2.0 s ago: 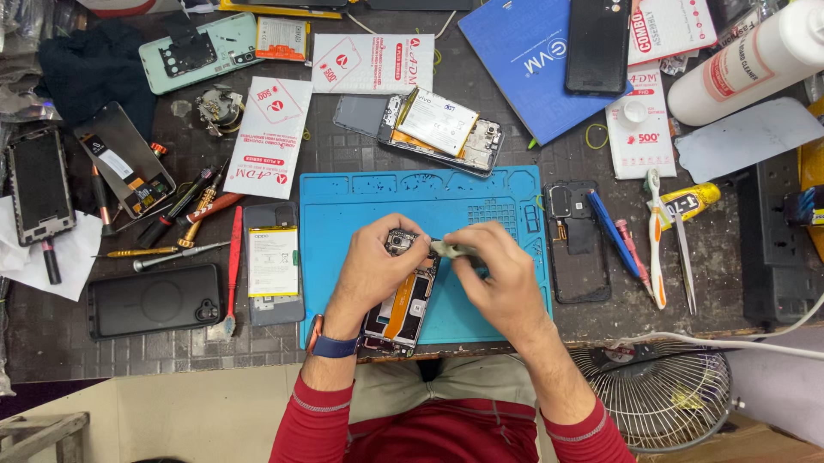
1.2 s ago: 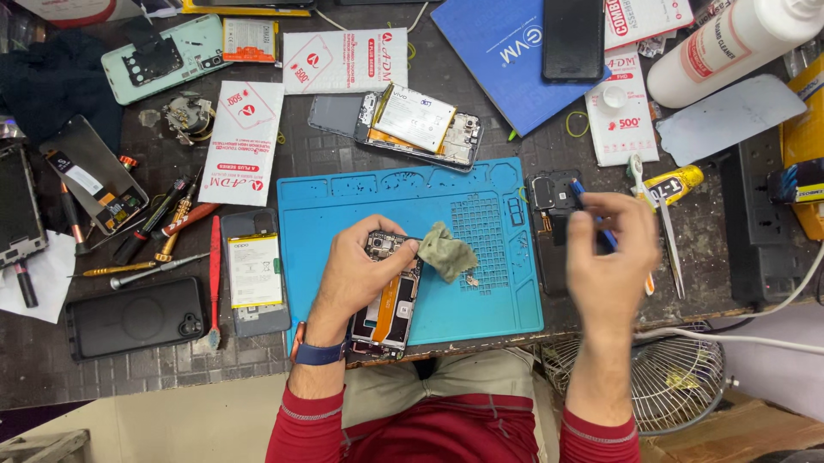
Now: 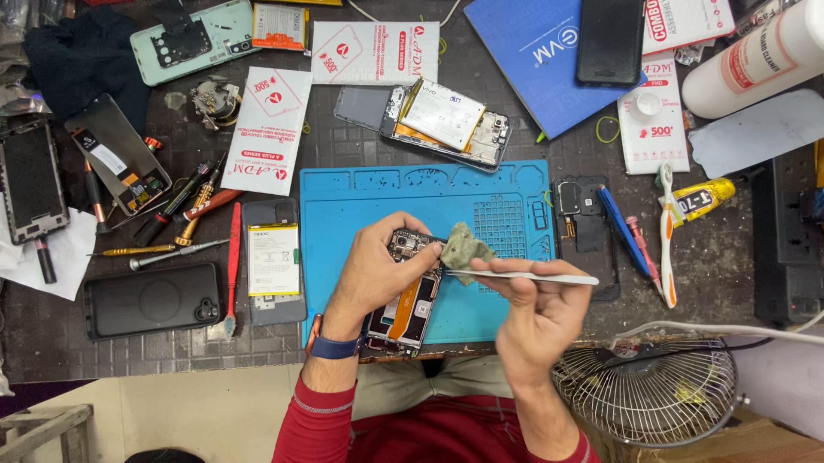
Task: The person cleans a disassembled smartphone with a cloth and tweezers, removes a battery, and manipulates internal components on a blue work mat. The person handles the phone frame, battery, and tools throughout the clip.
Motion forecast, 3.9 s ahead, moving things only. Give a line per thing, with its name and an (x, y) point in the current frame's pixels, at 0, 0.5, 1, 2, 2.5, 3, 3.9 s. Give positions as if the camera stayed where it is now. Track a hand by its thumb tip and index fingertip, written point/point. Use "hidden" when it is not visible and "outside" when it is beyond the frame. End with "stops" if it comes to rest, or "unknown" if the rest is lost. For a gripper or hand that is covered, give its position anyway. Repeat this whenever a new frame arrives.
small green cloth: (463, 250) (463, 250) (463, 250) (463, 250) (439, 246) (539, 224) (698, 222)
metal tweezers: (525, 277) (498, 270) (493, 280) (484, 288) (454, 262) (611, 209) (496, 281)
left hand: (437, 247)/(428, 240) (435, 248)/(428, 239) (434, 249)/(424, 240) (438, 253)/(427, 243) (414, 245)/(406, 233) (404, 239)/(399, 230) (406, 238)/(400, 228)
right hand: (523, 275)/(541, 262) (483, 270)/(511, 265) (453, 264)/(467, 258) (450, 262)/(464, 262) (444, 271)/(459, 243) (576, 226)/(572, 221) (483, 287)/(497, 283)

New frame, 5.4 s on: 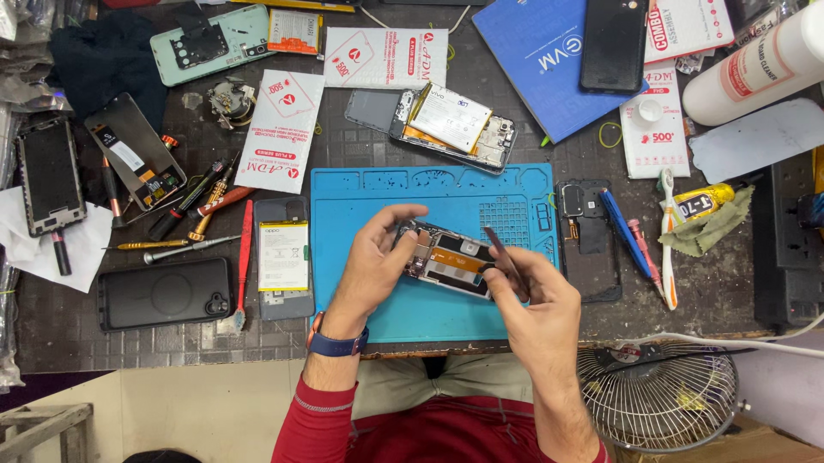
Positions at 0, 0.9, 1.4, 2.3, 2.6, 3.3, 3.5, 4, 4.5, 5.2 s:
disassembled smartphone frame: (451, 260) (481, 273) (481, 272) (479, 272) (480, 272) (475, 273) (476, 275) (474, 272) (476, 281) (460, 289)
metal tweezers: (506, 261) (449, 259) (444, 261) (435, 267) (430, 276) (429, 299) (425, 300) (428, 298) (584, 267) (698, 240)
left hand: (417, 233)/(424, 211) (428, 271)/(438, 243) (424, 264)/(439, 245) (421, 264)/(434, 245) (423, 262)/(436, 246) (418, 259)/(429, 247) (416, 260)/(426, 246) (415, 261)/(427, 247) (416, 259)/(430, 246) (442, 236)/(445, 229)
right hand: (491, 275)/(495, 255) (441, 266)/(448, 252) (435, 265)/(444, 253) (435, 272)/(441, 261) (436, 278)/(437, 260) (447, 299)/(438, 265) (443, 298)/(430, 265) (446, 295)/(430, 263) (586, 282)/(608, 247) (647, 270)/(677, 252)

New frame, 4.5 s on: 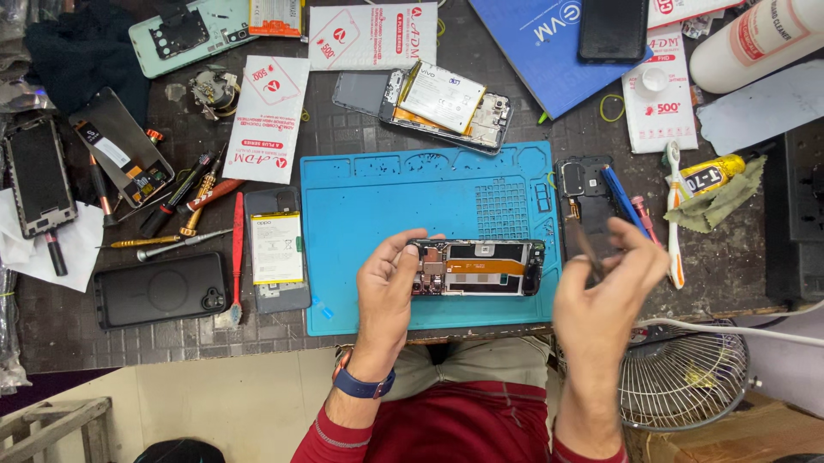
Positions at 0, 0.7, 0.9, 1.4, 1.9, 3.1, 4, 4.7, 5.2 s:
disassembled smartphone frame: (476, 268) (459, 277) (447, 273) (446, 279) (452, 285) (446, 303) (447, 319) (416, 351) (409, 364)
metal tweezers: (588, 251) (731, 216) (752, 229) stops
left hand: (413, 247)/(427, 233) (438, 223)/(441, 215) (459, 225)/(460, 219) (469, 229)/(472, 228) (467, 240)/(478, 232) (456, 248)/(460, 232) (463, 252)/(459, 226) (460, 277)/(469, 252) (459, 293)/(472, 257)
right hand: (592, 265)/(615, 228) (658, 250)/(690, 230) (504, 257)/(502, 236) (472, 243)/(477, 237) (478, 248)/(485, 238) (487, 256)/(478, 241) (502, 252)/(493, 238) (477, 309)/(478, 283) (477, 338)/(473, 309)

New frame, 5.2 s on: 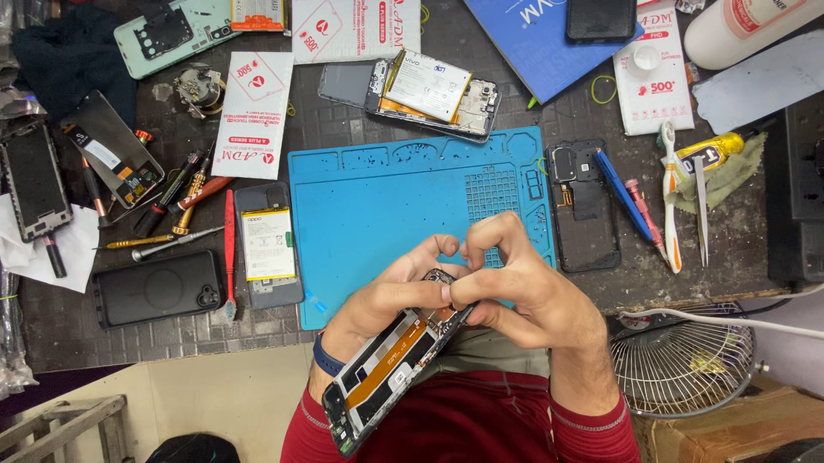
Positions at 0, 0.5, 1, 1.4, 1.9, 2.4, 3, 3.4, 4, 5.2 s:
disassembled smartphone frame: (395, 360) (395, 348) (400, 335) (402, 338) (407, 337) (430, 294) (402, 211) (403, 213) (407, 215) (441, 246)
small green cloth: (721, 176) (721, 176) (721, 176) (721, 176) (721, 176) (721, 176) (721, 176) (743, 169) (780, 173) (495, 221)
left hand: (446, 287)/(460, 251) (435, 269)/(470, 250) (434, 264)/(464, 271) (437, 266)/(467, 283) (443, 247)/(461, 286) (446, 273)/(466, 250) (431, 231)/(437, 219) (437, 234)/(439, 229) (440, 238)/(441, 227) (456, 266)/(458, 261)
right hand: (462, 333)/(459, 304) (460, 288)/(456, 264) (463, 265)/(448, 259) (460, 267)/(447, 263) (460, 260)/(443, 254) (496, 237)/(481, 232) (496, 242)/(489, 226) (701, 195)/(727, 179) (802, 199)/(807, 196) (468, 204)/(476, 196)

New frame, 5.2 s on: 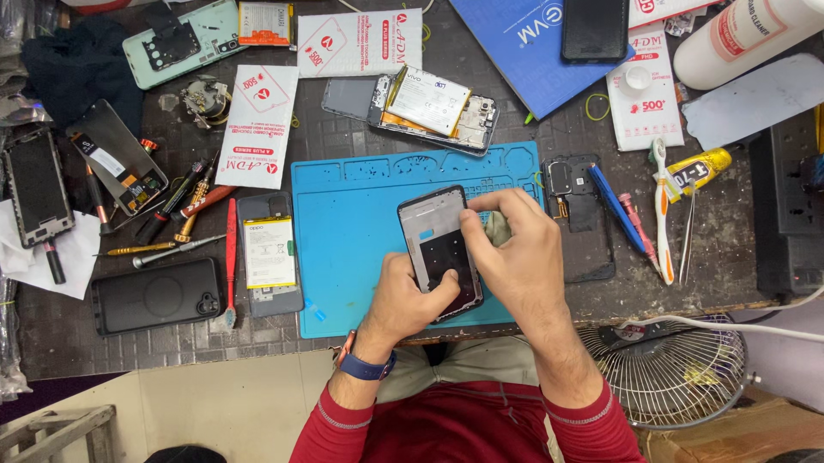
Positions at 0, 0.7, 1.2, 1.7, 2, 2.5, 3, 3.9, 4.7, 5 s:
small green cloth: (497, 228) (527, 216) (501, 219) (498, 220) (527, 216) (489, 203) (479, 269) (476, 261) (475, 275) (455, 277)
left hand: (455, 273)/(457, 268) (453, 272)/(458, 265) (458, 274)/(456, 272) (460, 272)/(455, 270) (455, 271)/(457, 268) (455, 272)/(456, 271) (447, 264)/(449, 260) (445, 264)/(454, 258) (440, 259)/(440, 259) (436, 261)/(431, 261)
right hand: (467, 213)/(475, 204) (500, 196)/(507, 199) (478, 208)/(483, 204) (484, 205)/(491, 207) (522, 194)/(525, 193) (484, 205)/(489, 190) (482, 295)/(473, 277) (480, 288)/(473, 268) (472, 291)/(468, 273) (462, 281)/(454, 265)

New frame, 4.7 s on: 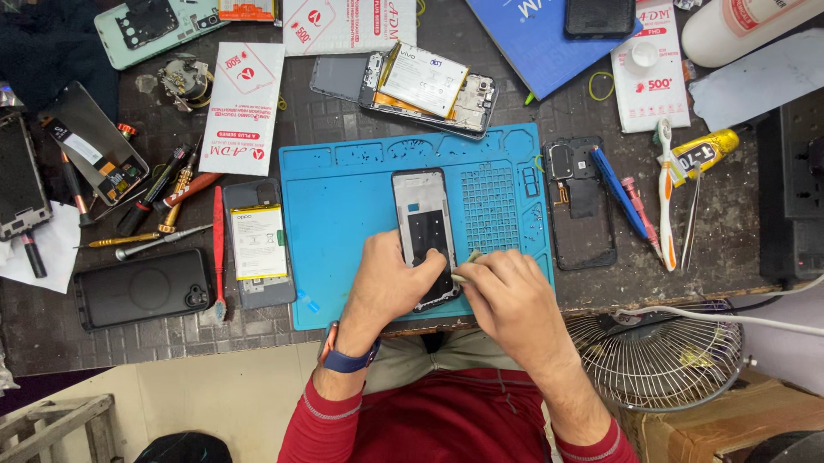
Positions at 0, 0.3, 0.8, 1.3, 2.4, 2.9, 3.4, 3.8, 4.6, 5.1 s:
small green cloth: (469, 268) (448, 270) (449, 278) (488, 273) (725, 162) stops
metal tweezers: (691, 220) (691, 220) (691, 220) (691, 220) (696, 209) (740, 200) (593, 232) (489, 306) (467, 331) (467, 334)
left hand: (433, 250)/(433, 249) (428, 252)/(424, 251) (426, 253)/(421, 257) (429, 253)/(426, 250) (428, 252)/(425, 247) (428, 252)/(425, 249) (429, 250)/(426, 253) (420, 243)/(416, 262) stops
right hand: (466, 283)/(462, 265) (456, 273)/(447, 257) (462, 281)/(449, 266) (474, 266)/(490, 259) (689, 229)/(701, 225) (755, 229)/(754, 224) (570, 254)/(566, 251) (464, 291)/(475, 284) (456, 300)/(456, 297) (457, 302)/(456, 299)

